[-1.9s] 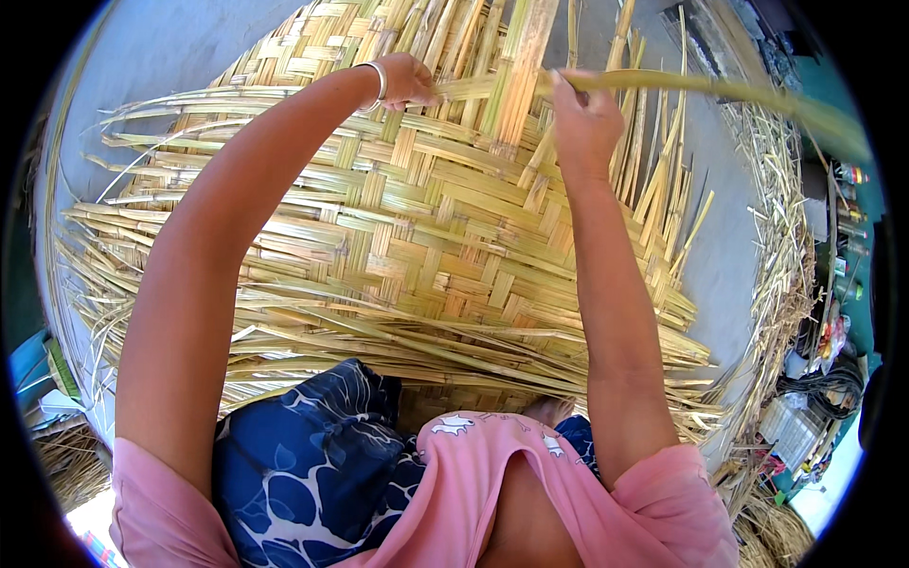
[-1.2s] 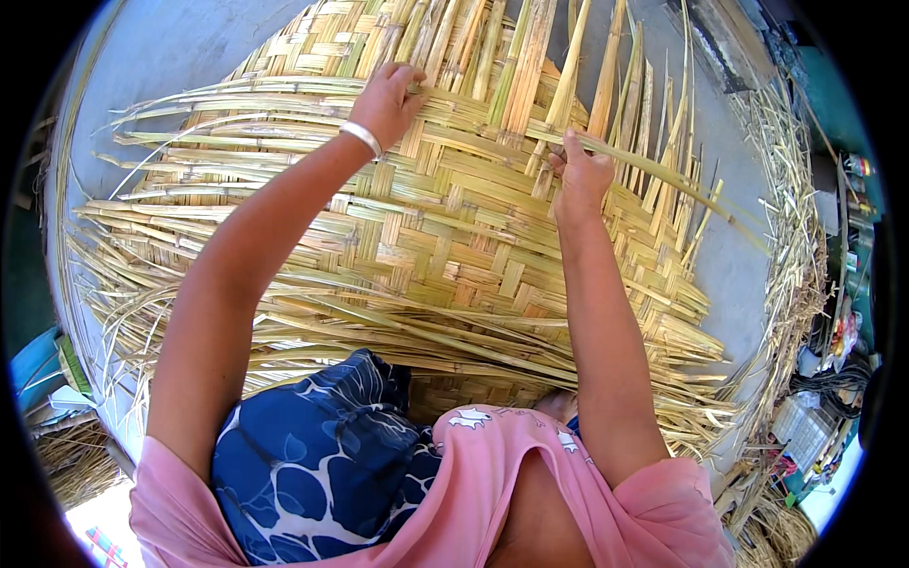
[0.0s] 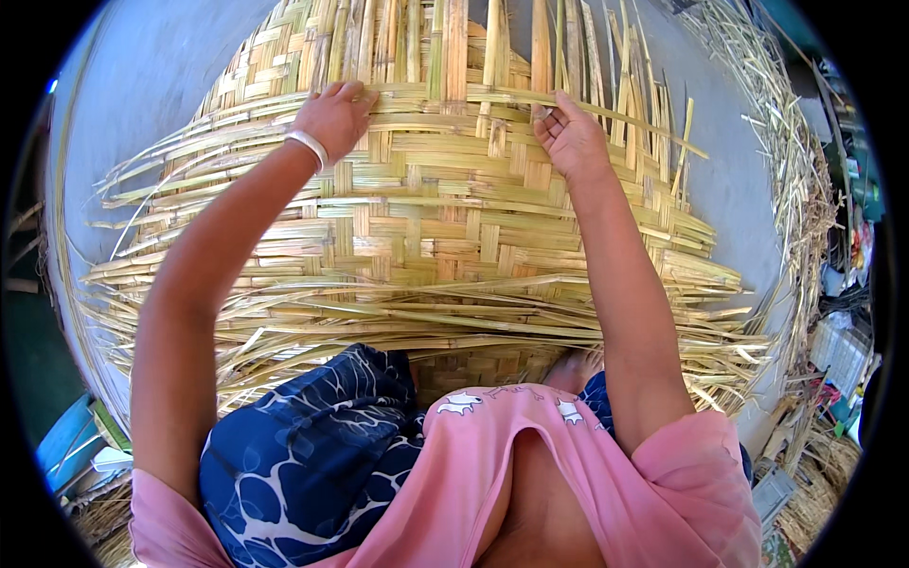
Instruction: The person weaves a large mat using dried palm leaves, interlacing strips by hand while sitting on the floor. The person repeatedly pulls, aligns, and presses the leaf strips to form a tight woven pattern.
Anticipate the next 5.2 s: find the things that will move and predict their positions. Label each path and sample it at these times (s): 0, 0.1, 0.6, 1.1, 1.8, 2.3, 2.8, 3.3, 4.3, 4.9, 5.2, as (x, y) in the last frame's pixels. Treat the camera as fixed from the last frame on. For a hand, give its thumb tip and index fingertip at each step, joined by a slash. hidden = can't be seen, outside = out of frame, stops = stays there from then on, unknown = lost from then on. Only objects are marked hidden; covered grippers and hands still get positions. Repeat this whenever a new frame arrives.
flat yellow-green palm strip: (423, 95) (433, 94) (536, 83) (513, 51) (513, 78) (518, 90) (513, 103) (516, 107) (512, 108) (560, 115) (604, 120)
left hand: (367, 118)/(373, 95) (387, 103)/(389, 88) (510, 94)/(495, 89) (495, 78)/(488, 62) (500, 92)/(495, 83) (503, 98)/(493, 95) (493, 94)/(491, 85) (494, 106)/(490, 90) (488, 140)/(493, 96) (491, 133)/(494, 106) (571, 113)/(572, 98)
right hand: (559, 95)/(555, 99) (571, 100)/(564, 103) (585, 73)/(565, 81) (535, 63)/(538, 64) (550, 54)/(539, 52) (564, 81)/(564, 73) (568, 111)/(569, 104) (588, 112)/(590, 97) (568, 110)/(585, 113) (585, 120)/(596, 120) (643, 137)/(643, 137)

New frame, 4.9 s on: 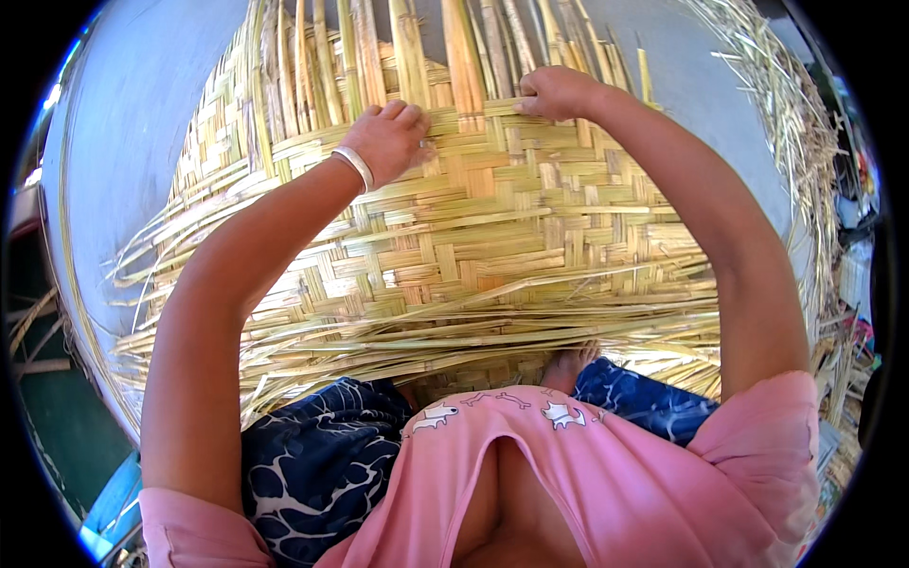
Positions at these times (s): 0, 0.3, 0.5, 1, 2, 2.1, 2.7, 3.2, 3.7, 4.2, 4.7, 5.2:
flat yellow-green palm strip: (494, 109) (537, 101) (543, 106) (496, 52) (484, 66) (498, 66) (519, 101) (555, 111) (562, 111) (585, 110) (591, 104) (595, 90)
left hand: (426, 150)/(424, 120) (502, 105)/(502, 87) (523, 111)/(512, 101) (504, 87)/(489, 94) (499, 85)/(487, 97) (505, 86)/(493, 98) (520, 106)/(503, 100) (508, 105)/(499, 100) (509, 105)/(504, 101) (573, 113)/(576, 98) (574, 110)/(567, 99) (593, 110)/(574, 98)
right hand: (523, 107)/(537, 102) (587, 108)/(590, 107) (595, 108)/(593, 103) (538, 70)/(547, 54) (526, 60)/(524, 46) (525, 63)/(523, 47) (574, 77)/(566, 72) (583, 107)/(581, 103) (587, 102)/(585, 102) (616, 109)/(610, 105) (633, 88)/(633, 87) (609, 49)/(590, 56)

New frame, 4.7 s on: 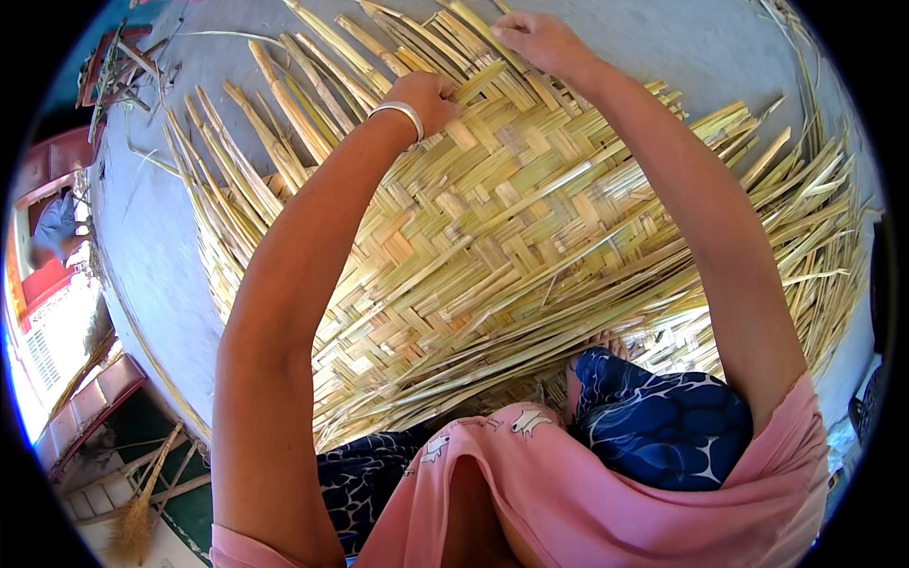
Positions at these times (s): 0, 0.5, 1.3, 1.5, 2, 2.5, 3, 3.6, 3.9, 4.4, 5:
flat yellow-green palm strip: (479, 81) (459, 71) (465, 96) (432, 74) (466, 92) (414, 79) (467, 101) (491, 115) stops
thin pale palm strip: (462, 241) (462, 241) (462, 241) (462, 241) (462, 241) (462, 241) (462, 241) (462, 241) (462, 241) (462, 241) (417, 259)
left hand: (456, 108)/(446, 100) (457, 103)/(439, 102) (454, 116)/(439, 111) (446, 104)/(433, 106) (464, 114)/(444, 101) (441, 101)/(433, 108) (453, 106)/(444, 105) (483, 141)/(450, 111) (486, 145)/(455, 115) (468, 201)/(456, 169) (358, 340)/(356, 332)
right hand: (492, 38)/(498, 32) (421, 31)/(423, 48) (418, 53)/(411, 48) (423, 53)/(416, 47) (428, 50)/(416, 47) (428, 50)/(417, 51) (427, 58)/(422, 49) (469, 74)/(473, 65) (480, 79)/(480, 59) (530, 203)/(519, 188) (503, 227)/(505, 216)

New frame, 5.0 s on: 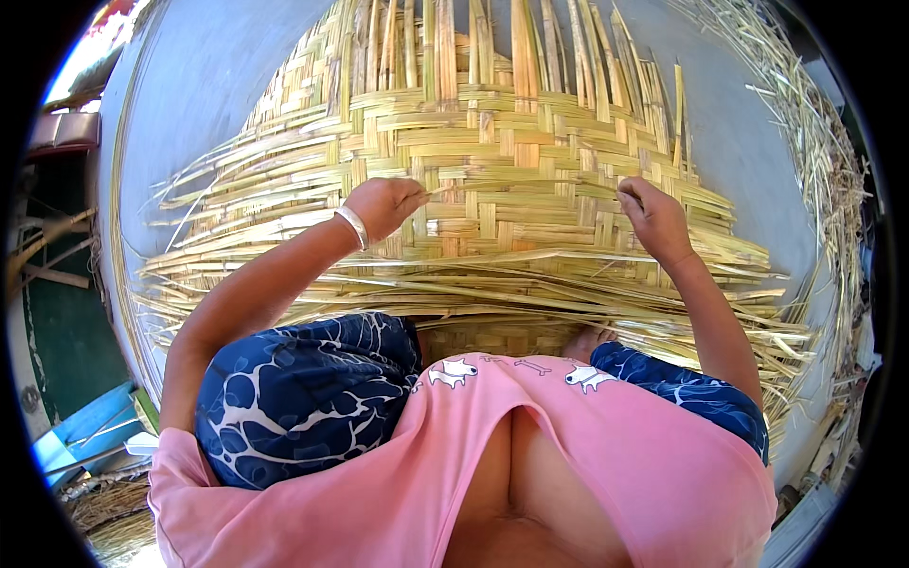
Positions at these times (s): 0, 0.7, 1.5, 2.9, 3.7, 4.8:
thin pale palm strip: (511, 180) (493, 175) hidden (556, 194) (681, 266) (681, 266)
left hand: (421, 199)/(416, 194) (367, 179)/(361, 184) (469, 117)/(447, 123) (401, 230)/(401, 226) (421, 181)/(422, 171) (545, 231)/(544, 220)

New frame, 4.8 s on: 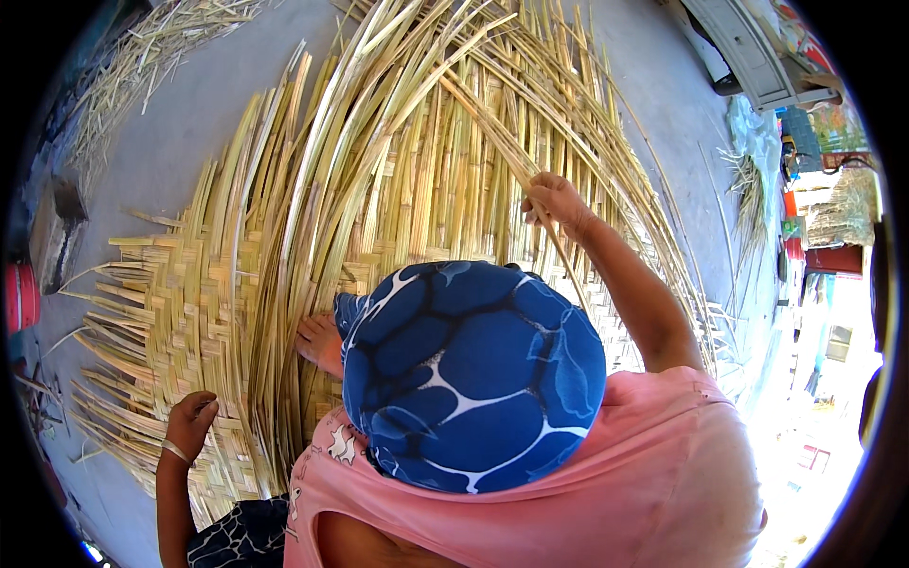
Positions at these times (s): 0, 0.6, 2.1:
long tan palm strip: (514, 159) (504, 187) (504, 187)
left hand: (215, 407)/(213, 399) (201, 415)/(203, 411) (177, 410)/(186, 410)
right hand: (530, 190)/(527, 192) (579, 174)/(591, 168) (602, 189)/(618, 179)

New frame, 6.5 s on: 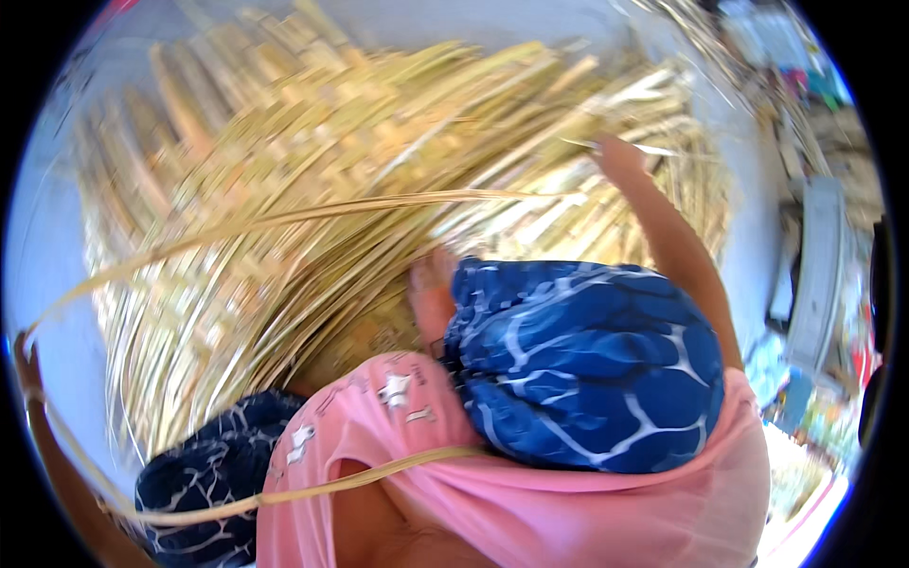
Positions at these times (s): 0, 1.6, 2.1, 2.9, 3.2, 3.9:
long tan palm strip: (355, 206) (204, 380) (249, 349) (261, 329) (258, 273) (227, 275)
long pale palm strip: (270, 498) (215, 157) hidden hidden hidden hidden
left hand: (46, 374)/(37, 365) (54, 370)/(51, 348) (96, 501)/(91, 514) (242, 356)/(241, 338) (140, 368)/(137, 356) (195, 319)/(201, 293)
right hand: (597, 152)/(600, 144) (238, 272)/(287, 251) (452, 234)/(425, 202) (432, 267)/(417, 249) (430, 263)/(421, 238) (255, 216)/(269, 193)

